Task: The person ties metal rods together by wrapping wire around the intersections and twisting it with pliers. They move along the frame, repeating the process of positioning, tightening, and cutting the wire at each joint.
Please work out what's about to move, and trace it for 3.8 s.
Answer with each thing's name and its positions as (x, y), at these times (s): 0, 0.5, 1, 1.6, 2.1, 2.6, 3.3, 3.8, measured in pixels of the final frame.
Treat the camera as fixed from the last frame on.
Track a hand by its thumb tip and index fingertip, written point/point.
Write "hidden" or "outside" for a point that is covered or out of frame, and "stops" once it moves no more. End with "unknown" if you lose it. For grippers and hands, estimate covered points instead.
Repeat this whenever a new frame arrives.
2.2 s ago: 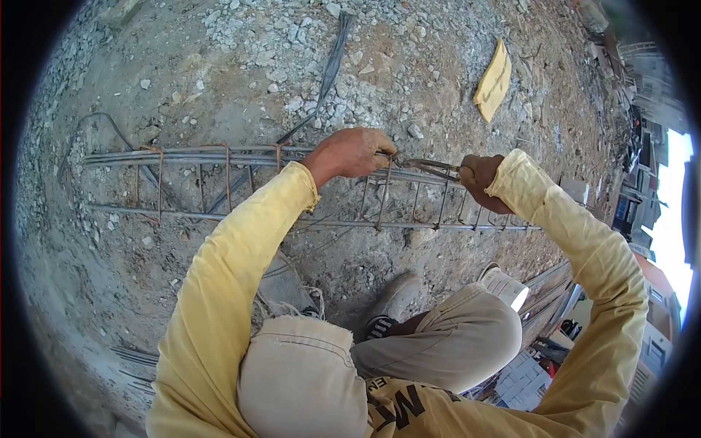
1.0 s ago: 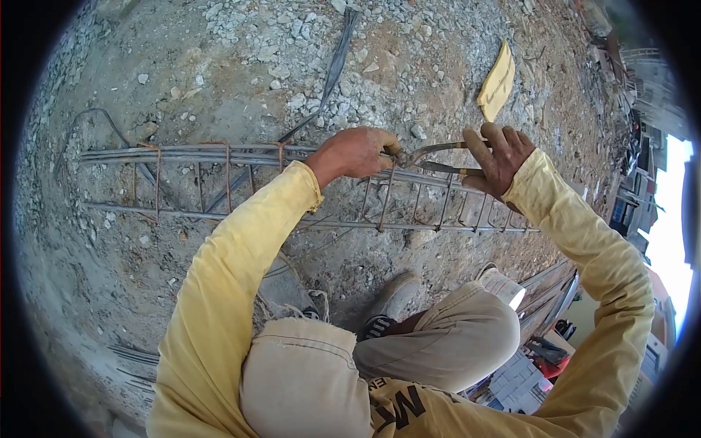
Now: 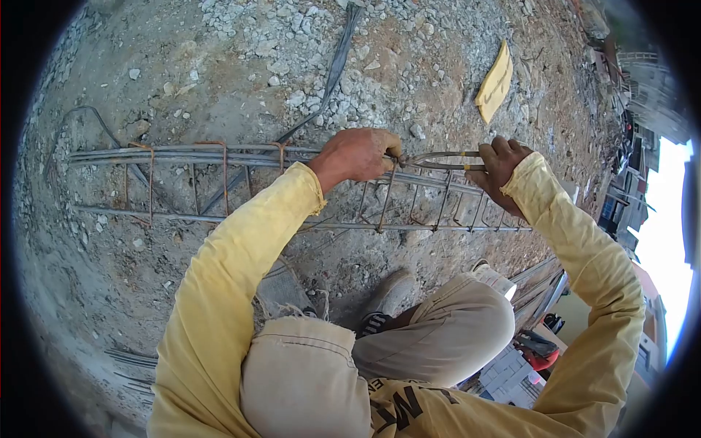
steel pincer pliers with yellow bands: (447, 161) (444, 175) (441, 164) (441, 162) (441, 172) (441, 164) (468, 194) (496, 215)
right hand: (474, 176)/(490, 153) (474, 220)/(487, 213) (479, 189)/(486, 151) (464, 166)/(487, 166) (472, 211)/(482, 204) (470, 188)/(489, 161) (485, 194)/(487, 211) (510, 208)/(510, 198)

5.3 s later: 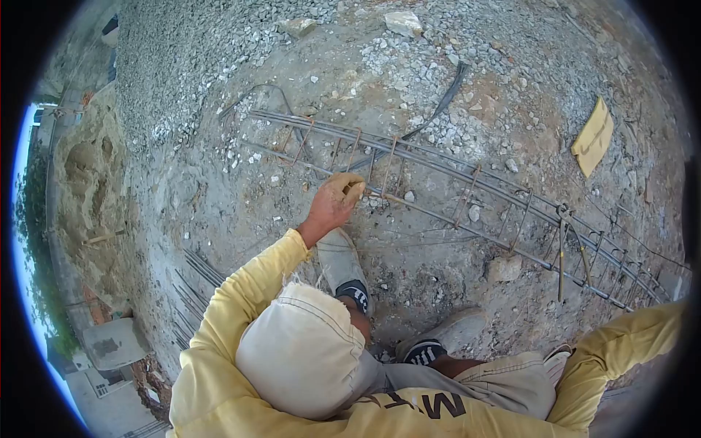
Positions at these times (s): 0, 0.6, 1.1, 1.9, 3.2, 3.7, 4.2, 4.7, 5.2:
long rebar cage: (460, 195) (460, 195) (459, 188) (460, 181) (462, 187) (464, 194) stops
rusty rectangular stirrup: (389, 166) (390, 165) (377, 157) (377, 157) (377, 157) (403, 165) (409, 165) (410, 165) (417, 166)
rusty rectangular stirrup: (353, 152) (353, 152) (335, 144) (274, 130) (304, 138) stops
rusty rectangular stirrup: (303, 142) (303, 142) (303, 142) (272, 130) (300, 137) stops
thin tie wire: (422, 240) (422, 240) (422, 240) (422, 240) (422, 240) (411, 244) (411, 226) (399, 210) (400, 203)
left hand: (364, 188)/(361, 181) (390, 164)/(388, 174) (335, 152)/(331, 153) (253, 119)/(251, 124) (334, 151)/(325, 149) (390, 198)/(386, 189) (398, 200)/(392, 197) (395, 201)/(392, 198) (397, 203)/(407, 194)

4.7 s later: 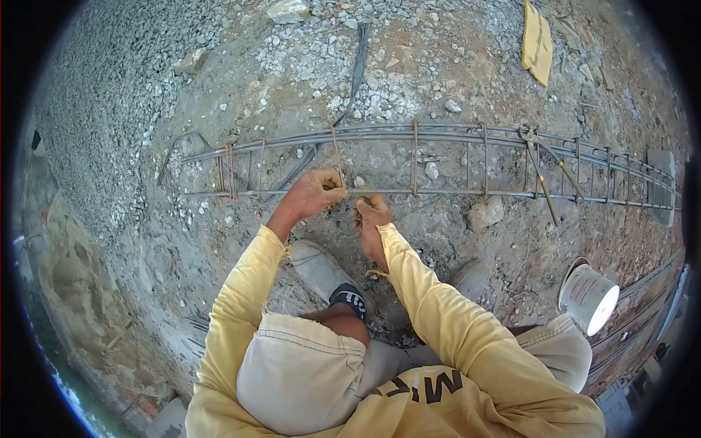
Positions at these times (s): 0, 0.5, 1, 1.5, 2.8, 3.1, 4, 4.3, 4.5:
left hand: (343, 196)/(339, 194) (344, 198)/(353, 183) (351, 198)/(355, 178) (349, 196)/(346, 187) (346, 202)/(350, 195) (347, 209)/(344, 196) (345, 186)/(348, 188) (341, 207)/(345, 194) (339, 213)/(347, 200)
right hand: (358, 200)/(356, 193) (357, 196)/(356, 187) (356, 198)/(353, 189) (362, 197)/(360, 188) (352, 201)/(357, 201) (353, 200)/(357, 201) (358, 200)/(359, 204) (357, 199)/(357, 204) (356, 207)/(358, 214)

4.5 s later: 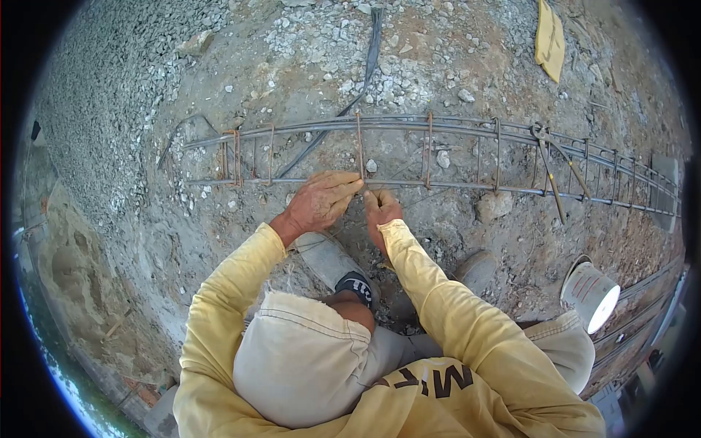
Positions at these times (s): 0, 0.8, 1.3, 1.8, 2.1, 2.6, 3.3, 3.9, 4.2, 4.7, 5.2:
steel pincer pliers with yellow bands: (556, 164) (556, 164) (556, 164) (554, 183) (546, 157) (469, 193) (395, 210) (397, 211) (397, 218) (395, 228) (387, 227)
thin tie wire: (364, 188) (365, 185) (361, 205) (366, 187) stops
left hand: (350, 199)/(358, 185) (360, 186)/(361, 182) (363, 186)/(359, 186) (369, 178)/(359, 185) (368, 177)/(358, 183) (368, 172)/(358, 180) (366, 176)/(360, 181) (367, 176)/(358, 183) (368, 175)/(361, 180) (366, 178)/(363, 179) (368, 182)/(364, 183)
right hand: (366, 194)/(367, 201) (367, 188)/(370, 192) (344, 219)/(340, 242) (538, 143)/(550, 128) (550, 176)/(559, 168) (464, 196)/(471, 206) (398, 247)/(401, 223) (407, 231)/(420, 207) (404, 227)/(417, 241) (411, 211)/(396, 258) (391, 256)/(402, 236)

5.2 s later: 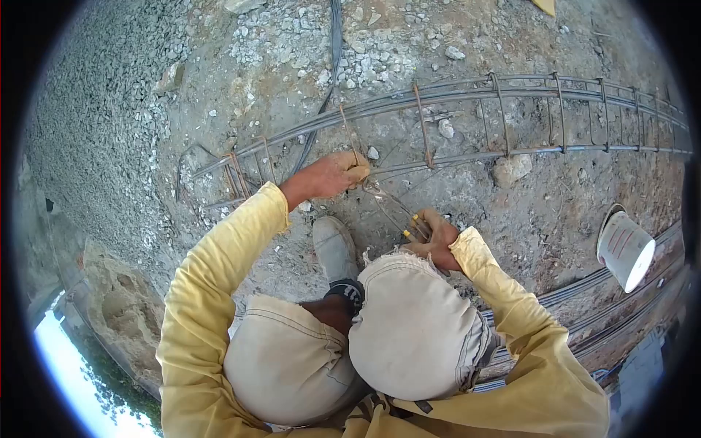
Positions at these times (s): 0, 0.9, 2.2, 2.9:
left hand: (368, 175)/(365, 175) (370, 176)/(363, 183) (371, 178)/(363, 183) (362, 172)/(352, 181)
right hand: (404, 249)/(415, 222) (401, 258)/(390, 247) (402, 244)/(414, 235) (393, 230)/(401, 219)

